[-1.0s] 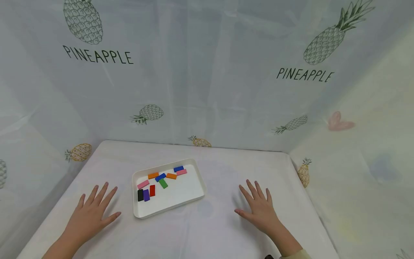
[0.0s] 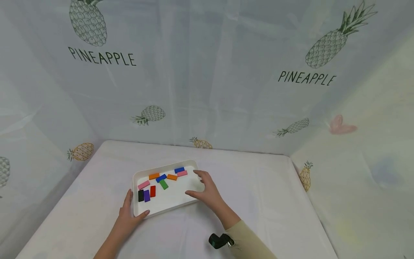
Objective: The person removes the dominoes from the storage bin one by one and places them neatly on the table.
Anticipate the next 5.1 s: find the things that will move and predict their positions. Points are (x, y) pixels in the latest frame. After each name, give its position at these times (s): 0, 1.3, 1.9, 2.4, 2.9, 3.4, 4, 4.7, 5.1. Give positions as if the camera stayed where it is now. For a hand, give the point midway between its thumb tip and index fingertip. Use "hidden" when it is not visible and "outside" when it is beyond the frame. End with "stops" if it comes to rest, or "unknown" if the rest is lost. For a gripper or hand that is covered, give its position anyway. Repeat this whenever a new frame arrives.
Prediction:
pink domino: (182, 173) (181, 173) (178, 180) (172, 184) (173, 185) (173, 187) (196, 178) (213, 176) (212, 177)
right hand: (189, 183) (180, 179) (179, 183) (176, 188) (172, 188) (173, 190) (196, 181) (213, 180) (212, 180)

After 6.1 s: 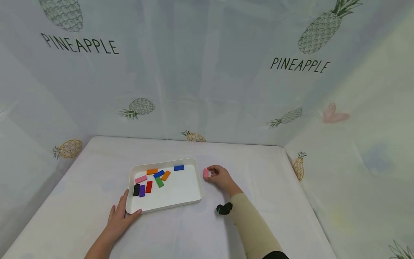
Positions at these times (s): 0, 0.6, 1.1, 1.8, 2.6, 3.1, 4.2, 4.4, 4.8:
blue domino: (179, 168) (179, 168) (179, 168) (179, 168) (172, 170) (173, 168) (174, 178) stops
right hand: (207, 176) (206, 177) (206, 177) (191, 168) (175, 175) (175, 175) (172, 183) stops

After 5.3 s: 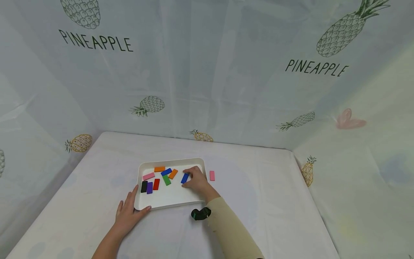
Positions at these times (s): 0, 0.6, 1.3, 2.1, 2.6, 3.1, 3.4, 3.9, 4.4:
blue domino: (185, 178) (185, 178) (184, 185) (202, 172) (215, 171) (219, 176) stops
right hand: (182, 181) (183, 182) (182, 188) (201, 174) (214, 173) (218, 178) stops

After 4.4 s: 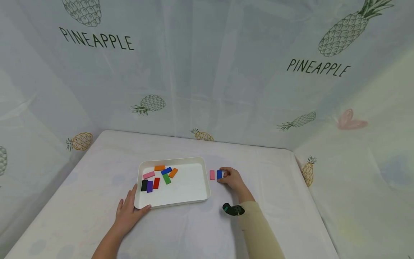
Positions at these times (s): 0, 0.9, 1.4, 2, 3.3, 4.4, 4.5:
right hand: (219, 177) (219, 177) (219, 177) (211, 174) (167, 182) stops

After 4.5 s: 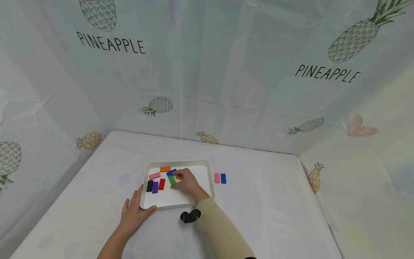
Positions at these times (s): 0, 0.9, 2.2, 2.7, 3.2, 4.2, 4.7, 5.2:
green domino: (172, 180) (171, 181) (173, 183) (177, 182) (194, 173) (228, 175) (230, 178) (231, 178)
right hand: (170, 183) (170, 184) (171, 187) (174, 185) (193, 176) (227, 177) (231, 180) (232, 180)

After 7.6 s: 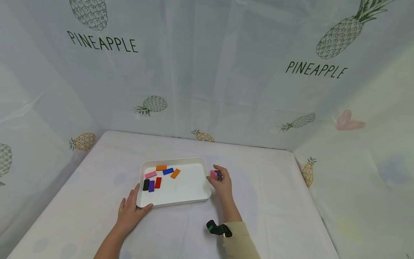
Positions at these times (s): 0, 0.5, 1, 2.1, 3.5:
right hand: (211, 174) (189, 175) (177, 175) (174, 177) (175, 178)

